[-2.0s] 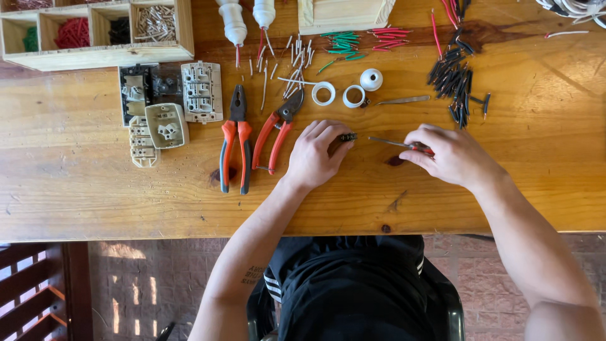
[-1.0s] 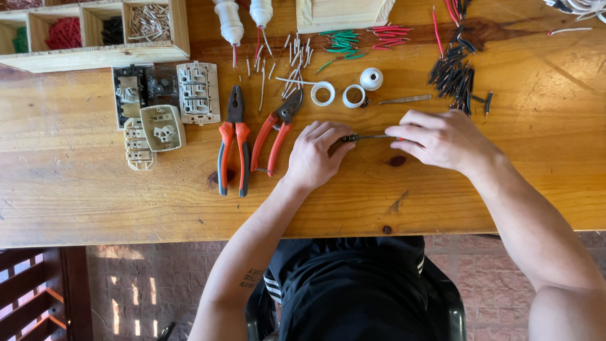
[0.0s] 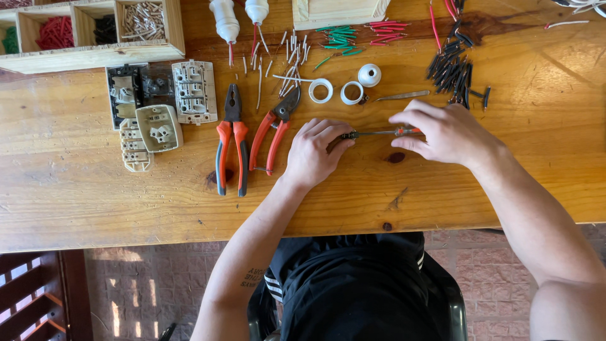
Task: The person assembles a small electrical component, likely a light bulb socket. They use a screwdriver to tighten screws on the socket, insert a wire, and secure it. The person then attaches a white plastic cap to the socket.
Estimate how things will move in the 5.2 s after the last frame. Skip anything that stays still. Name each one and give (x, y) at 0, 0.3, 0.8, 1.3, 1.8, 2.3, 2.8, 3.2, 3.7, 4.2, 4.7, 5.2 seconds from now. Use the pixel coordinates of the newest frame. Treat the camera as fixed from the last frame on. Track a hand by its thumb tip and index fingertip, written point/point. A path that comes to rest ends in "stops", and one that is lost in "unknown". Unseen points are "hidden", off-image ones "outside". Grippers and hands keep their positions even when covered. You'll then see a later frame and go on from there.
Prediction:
metal tweezers: (403, 96) (403, 96) (403, 96) (403, 96) (400, 92) (377, 123) (373, 124) (375, 126) (376, 125) (402, 87) (368, 109) (367, 111)
right hand: (394, 140)/(393, 125) (393, 142)/(396, 124) (396, 137)/(399, 127) (410, 106)/(409, 88) (413, 95)/(415, 87) (375, 118)/(376, 113) (365, 122)/(368, 119) (355, 136)/(352, 132) (359, 131)/(359, 130) (384, 93)/(384, 89) (349, 107)/(349, 105) (348, 106)/(345, 105)

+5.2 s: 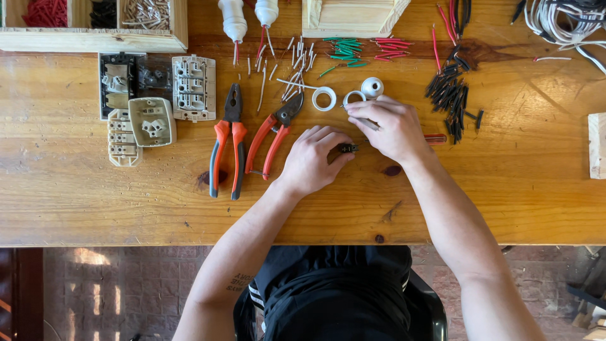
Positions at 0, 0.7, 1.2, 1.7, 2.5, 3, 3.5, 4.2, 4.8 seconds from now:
metal tweezers: (368, 122) (378, 136) (376, 135) (376, 133) (370, 139) (369, 138) (376, 129) (356, 99) (390, 121)
right hand: (350, 115)/(348, 114) (360, 146)/(359, 142) (358, 144)/(356, 143) (355, 144)/(355, 143) (354, 149)/(353, 145) (353, 149)/(353, 145) (354, 143)/(358, 140) (340, 107)/(339, 99) (366, 123)/(366, 122)

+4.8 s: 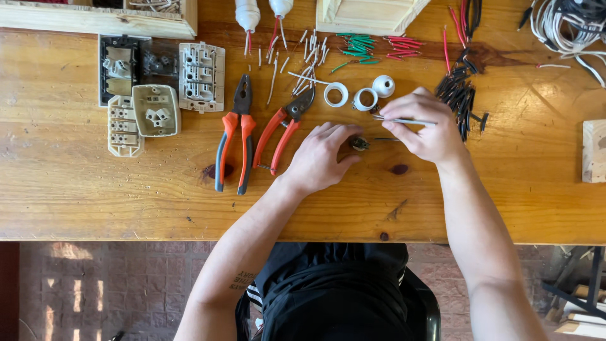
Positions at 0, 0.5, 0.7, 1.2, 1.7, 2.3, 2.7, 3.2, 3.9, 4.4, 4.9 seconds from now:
small dark metal bulb socket: (358, 143) (352, 147) (346, 147) stops
red-handled screwdriver: (409, 140) (409, 140) (409, 140) (409, 140) (402, 150) (391, 147) stops
metal tweezers: (405, 120) (434, 134) (436, 130) (408, 118) stops
left hand: (357, 159)/(359, 131) (352, 162)/(359, 126) (353, 160)/(361, 128) (348, 155)/(359, 136) (350, 152)/(353, 137) stops
right hand: (380, 121)/(381, 120) (419, 126)/(414, 123) (422, 118)/(417, 115) (423, 121)/(423, 109) (414, 158)/(412, 147) (405, 154)/(403, 143) (401, 153)/(397, 146) (401, 154)/(396, 143) (394, 156)/(390, 145) stops

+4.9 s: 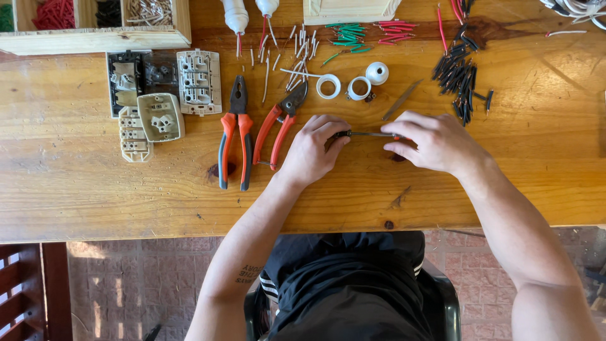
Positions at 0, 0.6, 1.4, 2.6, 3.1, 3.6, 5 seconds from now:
small dark metal bulb socket: (342, 134) (341, 133) (341, 134) (340, 132) (339, 133) (339, 136) (328, 121)
red-handled screwdriver: (388, 134) (389, 134) (387, 134) (384, 128) (384, 126) (396, 130) (403, 121)
left hand: (346, 138)/(349, 129) (346, 137)/(348, 128) (349, 136)/(350, 128) (346, 135)/(348, 126) (346, 138)/(348, 128) (346, 139)/(348, 129) (336, 124)/(331, 114)
right hand: (389, 143)/(384, 132) (388, 140)/(382, 133) (386, 137)/(390, 135) (375, 130)/(371, 129) (371, 129)/(373, 130) (368, 131)/(369, 137) (360, 131)/(360, 127)

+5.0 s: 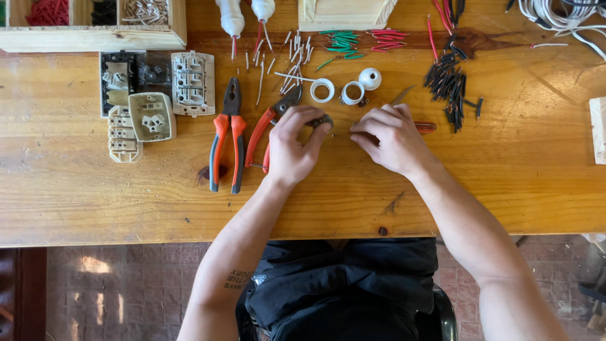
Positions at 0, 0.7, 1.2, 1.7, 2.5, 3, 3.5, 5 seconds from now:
small dark metal bulb socket: (321, 121) (310, 118) (321, 125) (338, 138) (342, 139) (347, 140) (347, 141) (341, 137)
metal tweezers: (398, 99) (398, 99) (398, 99) (392, 108) (374, 128) (373, 130) (371, 136) (375, 101)
left hand: (329, 124)/(324, 114) (317, 120)/(313, 110) (327, 127)/(325, 118) (342, 144)/(344, 130) (342, 147)/(345, 130) (344, 144)/(352, 126) (343, 145)/(353, 127) (341, 147)/(345, 126)
right hand: (353, 134)/(353, 130) (338, 103)/(338, 99) (387, 86)/(389, 82) (403, 109)/(397, 104) (362, 131)/(366, 127) (360, 134)/(358, 132) (358, 139)/(353, 137) (369, 103)/(367, 100)

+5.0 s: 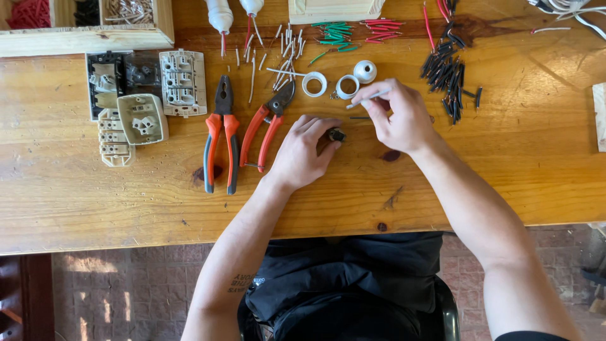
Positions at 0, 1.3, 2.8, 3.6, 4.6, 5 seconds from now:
metal tweezers: (369, 99) (355, 95) (399, 106) stops
left hand: (337, 145)/(340, 124) (337, 148)/(340, 129) (335, 136)/(337, 121) (330, 134)/(333, 122) (337, 138)/(338, 127) (336, 132)/(336, 122)
right hand: (364, 100)/(362, 97) (347, 96)/(345, 93) (343, 142)/(339, 119) (343, 141)/(343, 121) (349, 143)/(354, 126) (347, 139)/(353, 123)

